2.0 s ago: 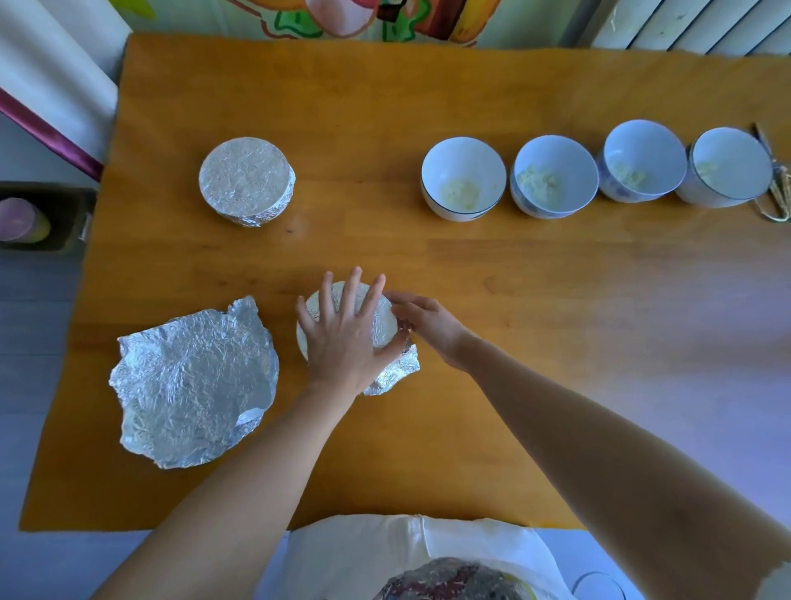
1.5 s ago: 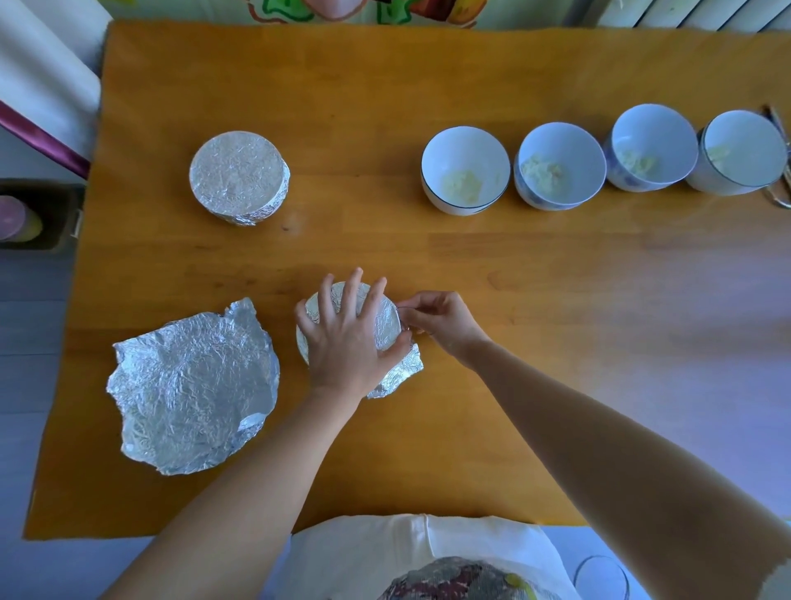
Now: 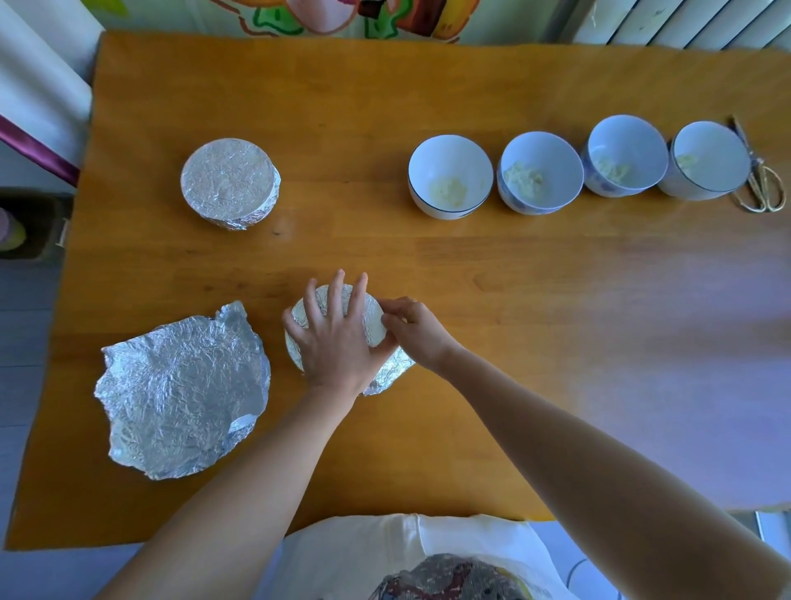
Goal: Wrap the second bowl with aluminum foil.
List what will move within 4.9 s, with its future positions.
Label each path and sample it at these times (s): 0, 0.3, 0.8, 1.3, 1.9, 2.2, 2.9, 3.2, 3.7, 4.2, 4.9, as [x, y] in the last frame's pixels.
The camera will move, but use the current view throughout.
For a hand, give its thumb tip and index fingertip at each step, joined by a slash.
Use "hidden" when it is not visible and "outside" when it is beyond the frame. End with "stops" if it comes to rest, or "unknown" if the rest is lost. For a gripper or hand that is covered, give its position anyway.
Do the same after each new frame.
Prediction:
foil-covered bowl: [341, 332] [351, 334] [370, 341] [362, 346] [360, 344] [360, 344] [361, 345] [361, 344] [360, 344] [356, 345] [375, 348]
left hand: [397, 325]/[357, 280] [399, 330]/[332, 282] [421, 337]/[357, 281] [412, 354]/[370, 294] [409, 352]/[369, 296] [408, 352]/[371, 297] [406, 355]/[374, 299] [406, 354]/[376, 299] [406, 357]/[376, 300] [408, 352]/[370, 298] [417, 364]/[326, 315]
right hand: [390, 316]/[370, 300] [385, 302]/[361, 300] [368, 291]/[378, 290] [396, 319]/[384, 316] [397, 315]/[393, 320] [396, 318]/[390, 323] [409, 323]/[394, 305] [402, 321]/[399, 323] [409, 318]/[403, 321] [400, 334]/[381, 328] [371, 308]/[387, 305]

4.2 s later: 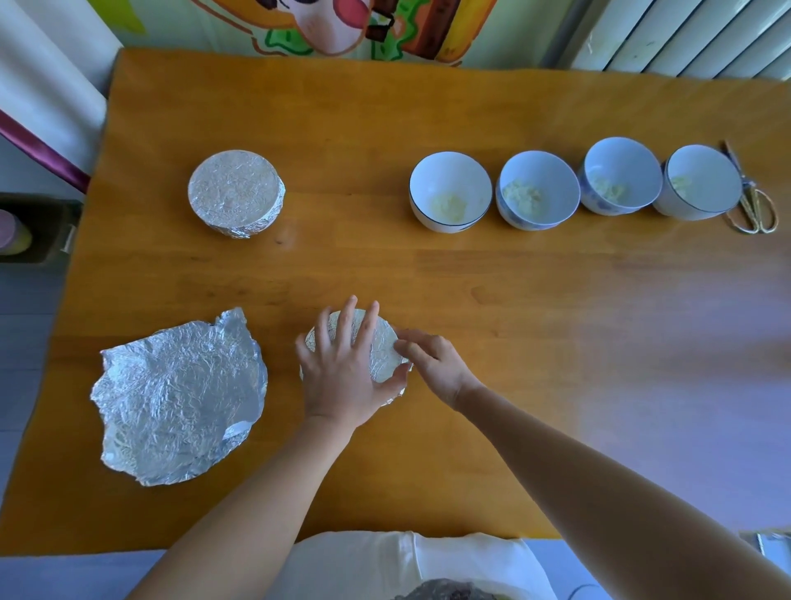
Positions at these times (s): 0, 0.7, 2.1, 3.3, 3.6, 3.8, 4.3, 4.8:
foil-covered bowl: [353, 354] [372, 357] [367, 360] stops
left hand: [404, 362]/[368, 308] [413, 373]/[325, 323] [417, 375]/[371, 312] [418, 373]/[370, 311] [422, 370]/[370, 311] [428, 365]/[366, 306] [426, 379]/[390, 312] [410, 375]/[388, 317]
right hand: [398, 343]/[379, 337] [369, 317]/[385, 315] [395, 332]/[390, 334] [406, 340]/[380, 339] [414, 333]/[409, 316] [412, 342]/[408, 340] [402, 329]/[393, 329] [404, 335]/[401, 333]

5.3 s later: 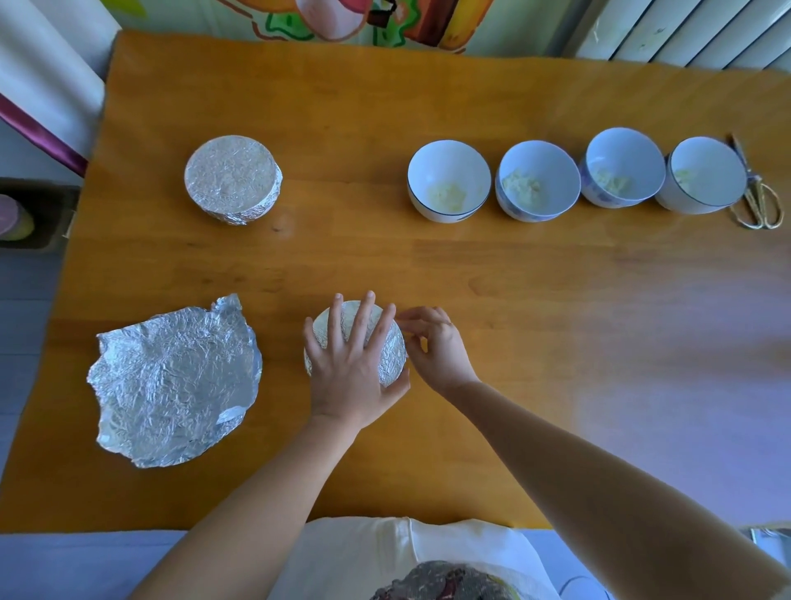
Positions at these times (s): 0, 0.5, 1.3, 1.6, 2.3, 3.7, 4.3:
foil-covered bowl: [356, 346] [355, 344] [355, 343] [354, 345] [353, 345] [351, 345] [350, 225]
left hand: [405, 366]/[384, 307] [408, 363]/[380, 303] [413, 357]/[373, 291] [408, 355]/[376, 303] [408, 355]/[375, 306] [285, 357]/[317, 357] [287, 230]/[319, 235]
right hand: [413, 333]/[393, 322] [395, 328]/[378, 331] [374, 304]/[375, 311] [402, 315]/[385, 315] [406, 332]/[384, 322] [397, 334]/[387, 340] [385, 229]/[376, 235]

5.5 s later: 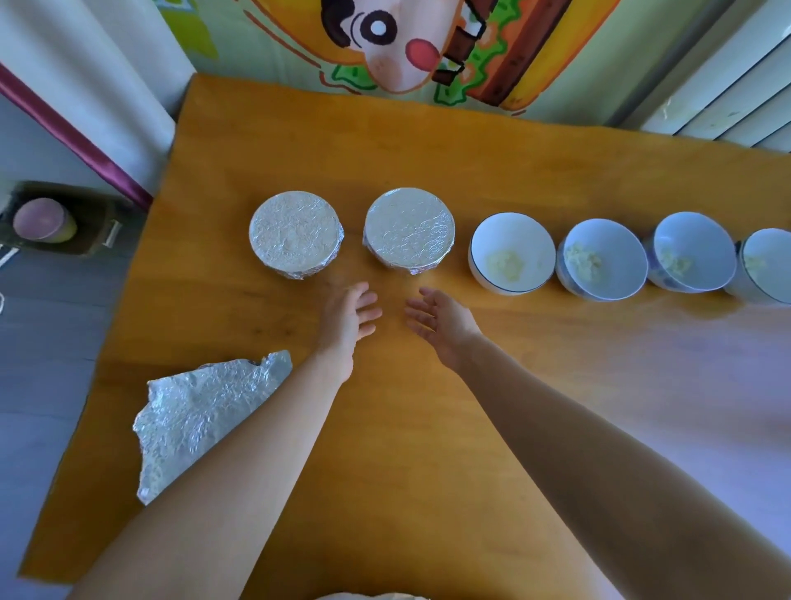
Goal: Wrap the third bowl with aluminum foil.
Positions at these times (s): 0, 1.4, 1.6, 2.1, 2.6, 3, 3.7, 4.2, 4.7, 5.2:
white bowl with dark rim: [512, 252] [512, 252] [512, 252] [512, 252] [512, 253] [505, 304] [483, 414] stops
squarish aluminum foil sheet: [204, 414] [243, 373] [317, 365] [344, 376] [331, 369] [339, 369] [367, 431] [382, 442] [451, 485] [484, 481]
left hand: [360, 289]/[372, 284] [229, 437]/[223, 449] [319, 455]/[318, 459] [423, 435]/[388, 409] [420, 385]/[410, 354] [435, 383]/[423, 348] [357, 468]/[331, 412] [315, 464]/[308, 452] [332, 480]/[335, 464] [492, 535]/[486, 472]
right hand: [425, 297]/[416, 290] [310, 408]/[305, 416] [373, 374]/[342, 394] [487, 362]/[482, 360] [510, 288]/[509, 279] [521, 341]/[514, 327] [523, 434]/[502, 434] [428, 493]/[448, 517] [510, 525]/[511, 534] [519, 537]/[520, 494]

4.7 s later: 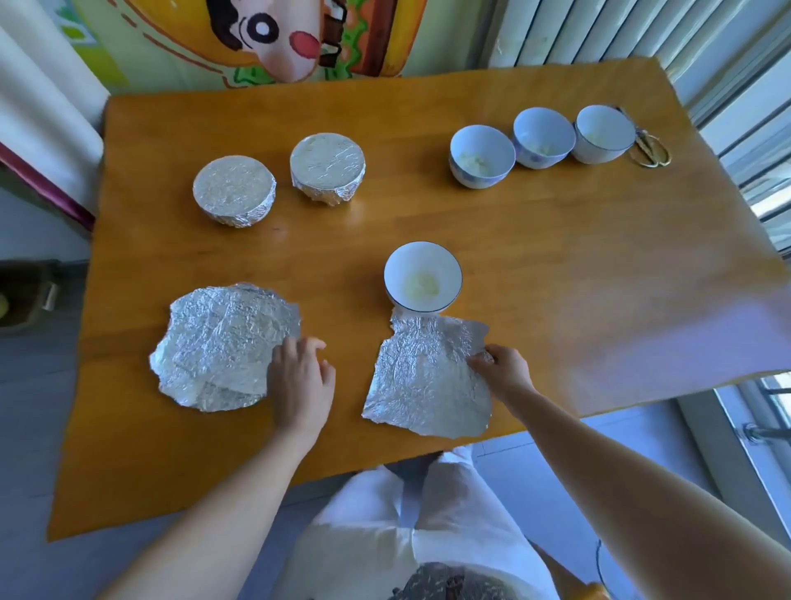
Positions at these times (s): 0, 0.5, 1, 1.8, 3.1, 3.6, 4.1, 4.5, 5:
squarish aluminum foil sheet: [428, 375] [472, 358] [469, 358] [465, 358] [482, 358] [486, 355] [485, 356] [520, 363] [486, 293]
left hand: [319, 364]/[317, 351] [462, 377]/[445, 334] [475, 376]/[448, 336] [474, 379]/[444, 332] [482, 378]/[447, 335] [479, 369]/[456, 326] [460, 354]/[418, 332] [461, 343]/[461, 349] [430, 262]/[423, 268]
right hand: [471, 360]/[475, 368] [475, 353]/[468, 327] [496, 334]/[505, 302] [489, 351]/[487, 318] [487, 365]/[490, 325] [482, 356]/[477, 324] [514, 332]/[544, 304] [556, 317]/[563, 317] [523, 267]/[542, 278]

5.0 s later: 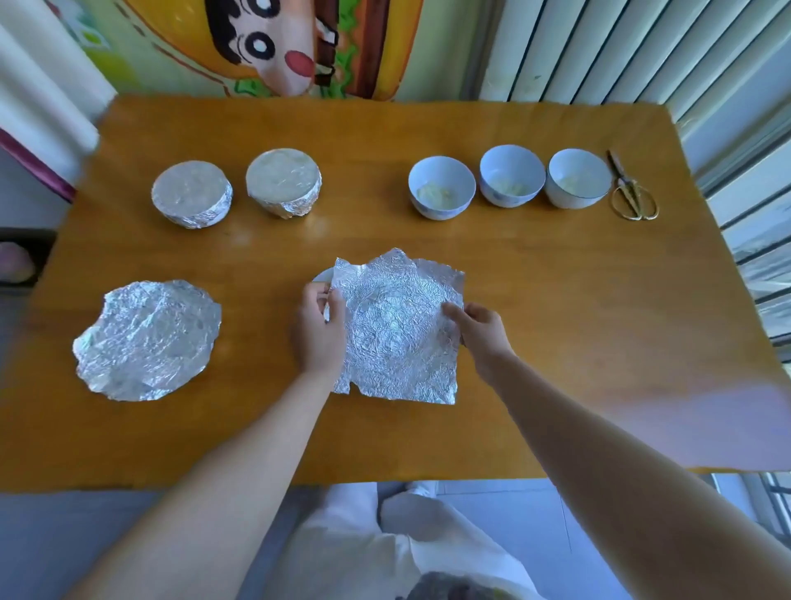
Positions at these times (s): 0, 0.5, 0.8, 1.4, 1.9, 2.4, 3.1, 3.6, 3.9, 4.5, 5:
squarish aluminum foil sheet: [395, 328] [339, 300] [338, 304] [344, 300] [350, 305] [341, 303] [345, 309] [343, 309] [343, 312] stops
left hand: [336, 288]/[334, 293] [279, 271]/[280, 276] [278, 277]/[278, 281] [297, 265]/[278, 253] [380, 324]/[331, 258] [382, 311]/[345, 257] [381, 322]/[331, 266] [378, 326]/[328, 269] [380, 324]/[328, 269] [320, 277]/[305, 270] [296, 286]/[307, 304]
right hand: [443, 307]/[457, 322] [390, 270]/[394, 283] [387, 274]/[392, 285] [395, 273]/[401, 284] [397, 280]/[399, 295] [392, 271]/[393, 286] [386, 281]/[387, 299] [349, 278]/[347, 265] [356, 269]/[352, 269] [358, 270]/[353, 276] [358, 272]/[353, 278]

